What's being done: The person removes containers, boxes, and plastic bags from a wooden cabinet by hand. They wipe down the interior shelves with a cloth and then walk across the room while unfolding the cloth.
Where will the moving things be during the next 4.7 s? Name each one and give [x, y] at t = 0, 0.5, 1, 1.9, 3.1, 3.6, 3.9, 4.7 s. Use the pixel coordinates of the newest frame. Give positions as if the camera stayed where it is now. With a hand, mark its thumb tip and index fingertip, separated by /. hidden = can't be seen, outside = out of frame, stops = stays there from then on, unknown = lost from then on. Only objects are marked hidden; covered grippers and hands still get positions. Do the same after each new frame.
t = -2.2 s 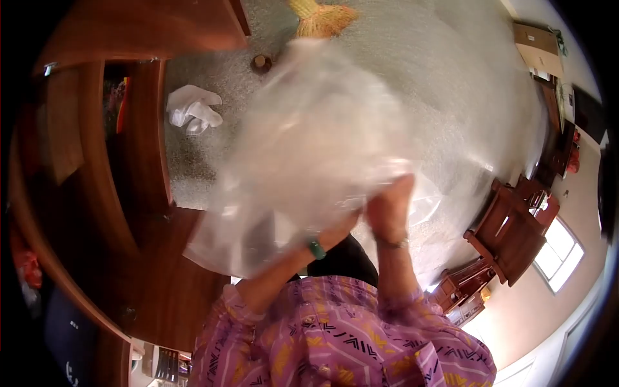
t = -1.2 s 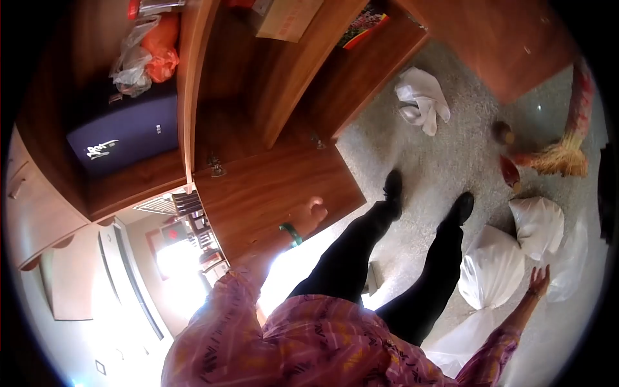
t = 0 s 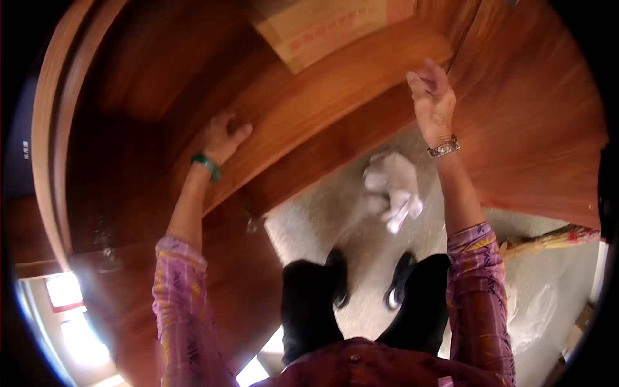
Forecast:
white wiping cloth: [393, 188] [393, 188] [393, 188] [210, 127] [100, 135] [126, 164] [205, 66] [165, 100]
left hand: [249, 128]/[231, 115] [262, 154]/[227, 121] [271, 159]/[238, 125] [191, 186]/[181, 181] [173, 210]/[161, 208] [161, 211]/[156, 206] [143, 228]/[138, 212] [149, 211]/[142, 203]
right hand: [406, 75]/[420, 62] [432, 45]/[437, 39] [402, 189]/[409, 170] [208, 111]/[199, 68] [66, 126]/[63, 117] [103, 176]/[91, 175] [188, 78]/[182, 67] [145, 121]/[137, 104]

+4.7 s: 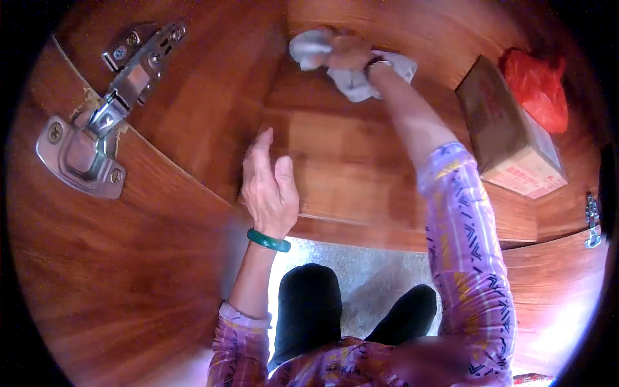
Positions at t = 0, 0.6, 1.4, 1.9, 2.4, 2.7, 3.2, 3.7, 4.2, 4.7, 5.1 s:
white wiping cloth: [352, 70] [357, 68] [400, 88] [352, 67] [363, 71] [348, 114] [384, 207] [357, 187] [387, 155] [460, 143] [338, 63]
left hand: [284, 158]/[268, 134] [287, 157]/[270, 135] [285, 158]/[270, 137] [289, 154]/[271, 135] [278, 156]/[256, 130] [270, 167]/[243, 127] [278, 144]/[280, 129] [252, 182]/[251, 144] [409, 180]/[379, 108] [472, 148]/[476, 119] [343, 61]/[344, 40]
right hand: [318, 59]/[321, 37] [330, 42]/[336, 40] [358, 56]/[369, 48] [300, 61]/[302, 56] [305, 63]/[310, 58] [293, 132]/[283, 125] [367, 210]/[352, 183] [296, 189]/[290, 174] [478, 146]/[469, 143] [496, 182]/[490, 176] [497, 180]/[491, 178]

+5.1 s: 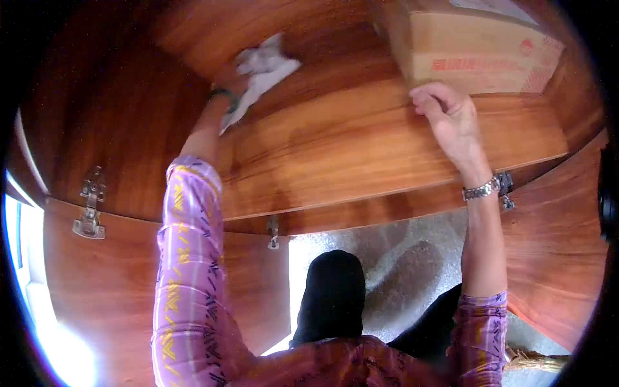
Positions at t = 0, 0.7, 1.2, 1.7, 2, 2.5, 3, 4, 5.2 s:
white wiping cloth: [256, 75] [225, 241] [233, 169] [233, 98] [305, 70] [228, 98] [339, 88] [118, 118] outside
left hand: [250, 75]/[243, 58] [194, 224]/[196, 208] [243, 179]/[223, 150] [244, 91]/[238, 81] [314, 59]/[311, 48] [236, 89]/[234, 78] [356, 88]/[360, 72] [132, 79]/[128, 58] outside
right hand: [421, 94]/[416, 96] [397, 107]/[393, 103] [396, 109]/[394, 103] [390, 116]/[392, 112] [393, 119]/[394, 112] [392, 121]/[394, 111] [410, 105]/[401, 102] [418, 107]/[409, 99] [417, 111]/[411, 105]

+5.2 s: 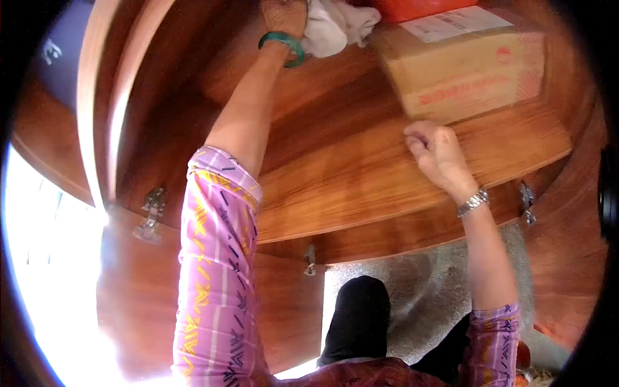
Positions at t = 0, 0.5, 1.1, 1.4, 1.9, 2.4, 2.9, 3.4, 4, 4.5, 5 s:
white wiping cloth: [331, 25] [277, 134] [303, 118] [279, 135] [343, 192] [328, 167] [264, 145] [315, 123] [318, 114] [365, 135] [301, 146]
left hand: outside [283, 118]/[274, 108] [303, 120]/[305, 106] [276, 139]/[271, 128] [327, 199]/[337, 183] [307, 169]/[310, 145] [278, 137]/[259, 125] [327, 101]/[320, 87] [327, 108]/[307, 93] [370, 138]/[369, 116] [291, 148]/[276, 129]
right hand: [416, 139]/[411, 134] [409, 142]/[408, 139] [409, 145]/[406, 139] [409, 144]/[406, 137] [405, 144]/[401, 137] [406, 144]/[403, 138] [405, 145]/[401, 140] [405, 146]/[401, 140] [406, 144]/[402, 140] [415, 132]/[408, 131] [417, 131]/[408, 130]

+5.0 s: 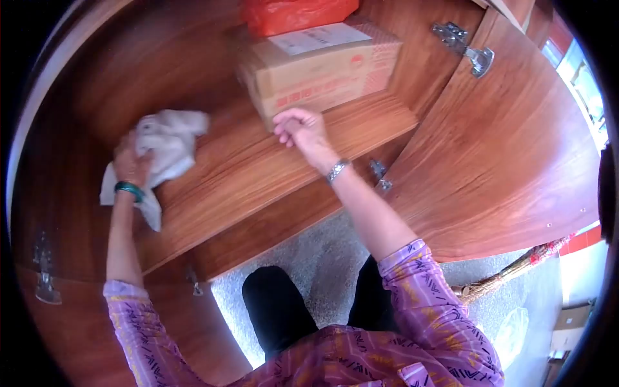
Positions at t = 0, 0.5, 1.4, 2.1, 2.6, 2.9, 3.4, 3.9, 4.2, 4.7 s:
white wiping cloth: [162, 153] [229, 173] [182, 227] [301, 190] [327, 251] [333, 184] [321, 192] [321, 216] stops
left hand: [152, 157]/[137, 136] [233, 187]/[226, 158] [179, 241]/[156, 217] [296, 202]/[287, 165] [256, 205]/[235, 160] [249, 208]/[234, 164] [249, 211]/[232, 168] [243, 209]/[232, 170] [245, 208]/[231, 169] [230, 218]/[219, 174]
right hand: [283, 121]/[275, 121] [283, 127]/[273, 124] [279, 123]/[270, 122] [330, 164]/[325, 149] [327, 240]/[326, 228] [350, 187]/[347, 181] [330, 195]/[332, 193] [337, 241]/[338, 243] [364, 274]/[349, 277] outside

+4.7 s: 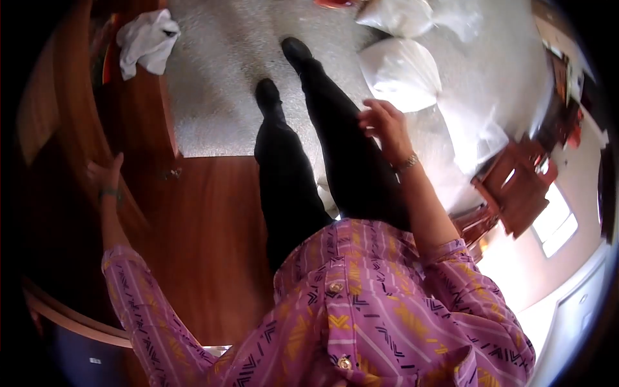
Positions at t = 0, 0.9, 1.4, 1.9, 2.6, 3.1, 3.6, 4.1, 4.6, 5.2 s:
left hand: [118, 152]/[88, 157] [442, 170]/[423, 142] [469, 117]/[468, 123] [500, 120]/[502, 121] [530, 138]/[530, 141] [545, 201]/[543, 199] [536, 255]/[532, 258] [499, 264]/[498, 262] [466, 260]/[466, 261] [452, 258]/[453, 259]
right hand: [372, 106]/[364, 106] [421, 213]/[421, 208] [442, 224]/[437, 221] [484, 213]/[482, 212] [503, 192]/[501, 191] [499, 196]/[496, 194] [487, 213]/[485, 212] [467, 225]/[465, 225] [449, 238]/[450, 236] [443, 254]/[443, 253]

